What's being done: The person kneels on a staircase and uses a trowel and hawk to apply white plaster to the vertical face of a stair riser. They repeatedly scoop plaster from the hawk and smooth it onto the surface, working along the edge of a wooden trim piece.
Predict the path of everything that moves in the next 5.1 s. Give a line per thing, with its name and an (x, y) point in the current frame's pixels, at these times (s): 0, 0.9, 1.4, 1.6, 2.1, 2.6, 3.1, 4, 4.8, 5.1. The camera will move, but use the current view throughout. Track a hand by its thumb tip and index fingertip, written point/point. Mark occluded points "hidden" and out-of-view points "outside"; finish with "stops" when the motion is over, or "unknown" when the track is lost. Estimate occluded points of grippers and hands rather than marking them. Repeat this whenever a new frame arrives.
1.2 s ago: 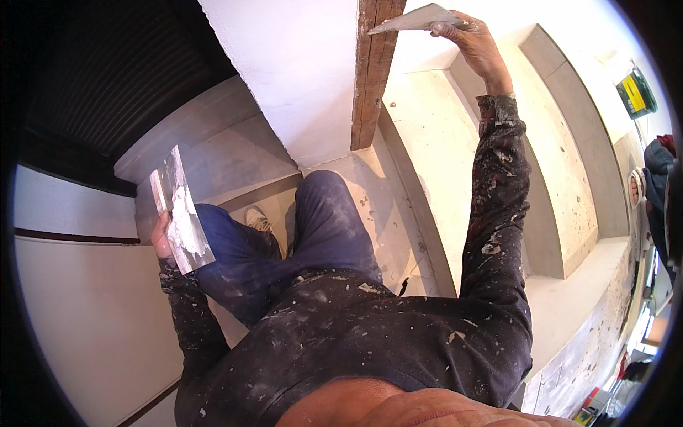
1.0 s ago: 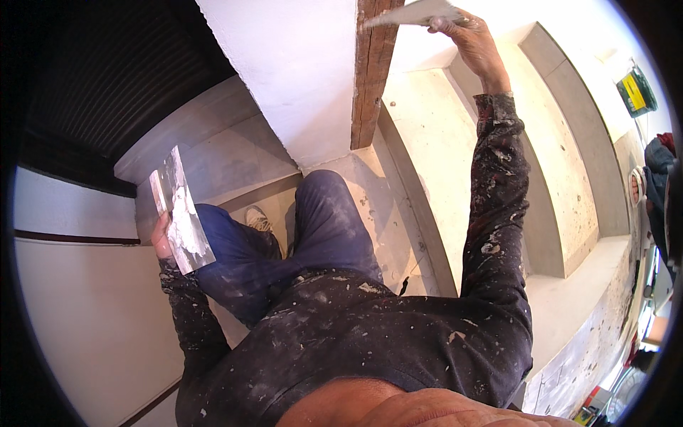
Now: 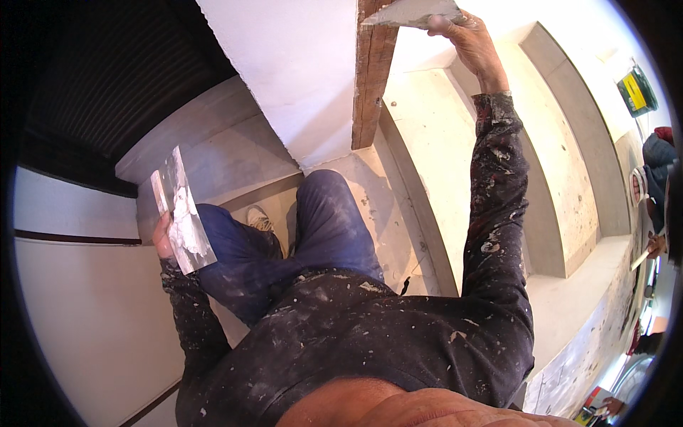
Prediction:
wide metal plastering blade: (184, 212) (182, 212) (180, 213) (180, 214) (178, 215) (178, 215) (175, 216) (169, 215) (239, 195) (221, 204)
small metal putty knife: (414, 13) (393, 70) (398, 65) (398, 66) (389, 81) (390, 81) (389, 81) (388, 65) (338, 194) (387, 139)
left hand: (163, 213)/(177, 202) (162, 212)/(176, 200) (162, 213)/(176, 203) (161, 214)/(175, 203) (160, 215)/(173, 203) (159, 216)/(174, 205) (156, 215)/(172, 205) (153, 242)/(153, 215) (213, 191)/(229, 182) (199, 195)/(217, 185)
right hand: (434, 23)/(432, 30) (406, 73)/(406, 69) (406, 73)/(405, 69) (405, 74)/(404, 71) (400, 82)/(400, 80) (400, 84)/(399, 79) (397, 86)/(395, 83) (403, 67)/(401, 66) (359, 202)/(349, 179) (388, 153)/(388, 146)

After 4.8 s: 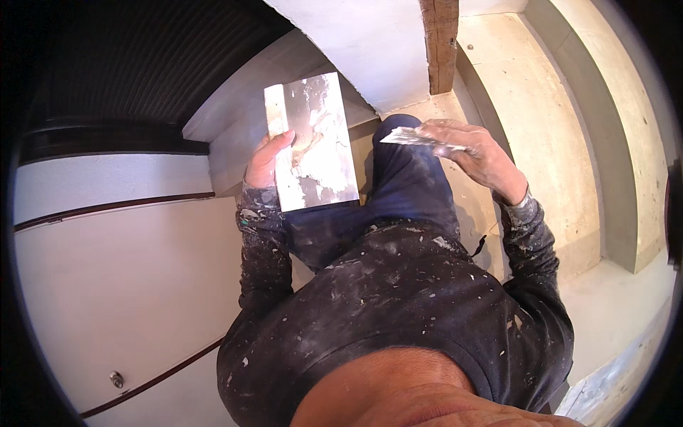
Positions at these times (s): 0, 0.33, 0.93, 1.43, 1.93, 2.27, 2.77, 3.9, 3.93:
wide metal plastering blade: (313, 142) (294, 152) (290, 152) (286, 153) (285, 155) (279, 156) (238, 158) (244, 164) (245, 163)
small metal putty knife: (418, 139) (469, 83) (454, 73) (460, 73) (455, 80) (467, 90) (450, 82) (454, 106) (453, 104)
left hand: (284, 139)/(302, 129) (270, 145)/(289, 133) (265, 146)/(283, 131) (263, 150)/(282, 135) (264, 150)/(281, 136) (254, 153)/(274, 141) (220, 159)/(235, 146) (221, 172)/(230, 157) (224, 171)/(236, 158)
right hand: (441, 148)/(430, 124) (471, 98)/(470, 90) (458, 84)/(455, 78) (459, 89)/(460, 90) (459, 95)/(458, 92) (466, 108)/(464, 102) (451, 103)/(455, 85) (456, 115)/(455, 105) (455, 114)/(454, 105)

